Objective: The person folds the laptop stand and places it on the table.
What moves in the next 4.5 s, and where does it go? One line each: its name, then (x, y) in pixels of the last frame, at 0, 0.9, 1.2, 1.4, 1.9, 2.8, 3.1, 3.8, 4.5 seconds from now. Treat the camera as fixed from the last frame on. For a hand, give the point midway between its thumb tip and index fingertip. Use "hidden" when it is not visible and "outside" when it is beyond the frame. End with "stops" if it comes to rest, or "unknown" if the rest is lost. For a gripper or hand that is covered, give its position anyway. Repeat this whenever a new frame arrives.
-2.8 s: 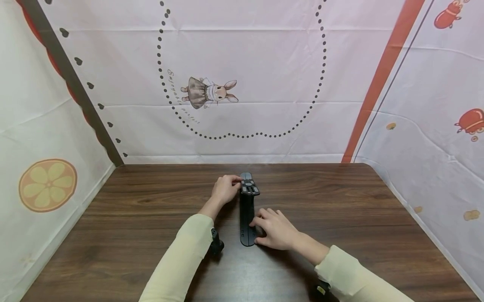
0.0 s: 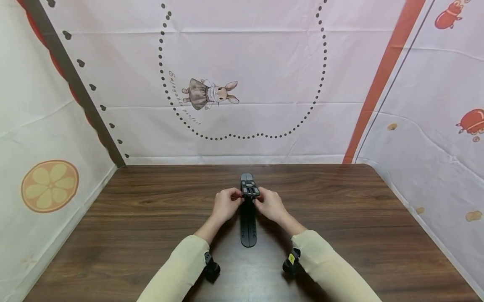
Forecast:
left hand: (240, 198) (240, 195) (240, 195) (240, 194) (241, 191) (241, 187) (241, 186) (240, 184) (240, 181)
right hand: (252, 201) (251, 197) (252, 196) (252, 195) (252, 193) (252, 187) (253, 187) (252, 185) (253, 182)

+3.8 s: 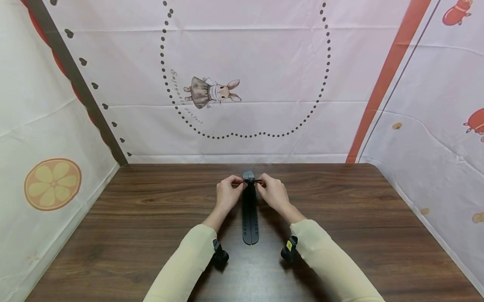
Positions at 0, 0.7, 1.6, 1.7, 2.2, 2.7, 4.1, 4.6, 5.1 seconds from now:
left hand: (242, 183) (242, 180) (242, 182) (242, 182) (241, 182) (243, 182) (243, 196) (243, 198) (242, 200)
right hand: (254, 184) (255, 182) (255, 183) (255, 184) (254, 183) (254, 184) (253, 197) stops

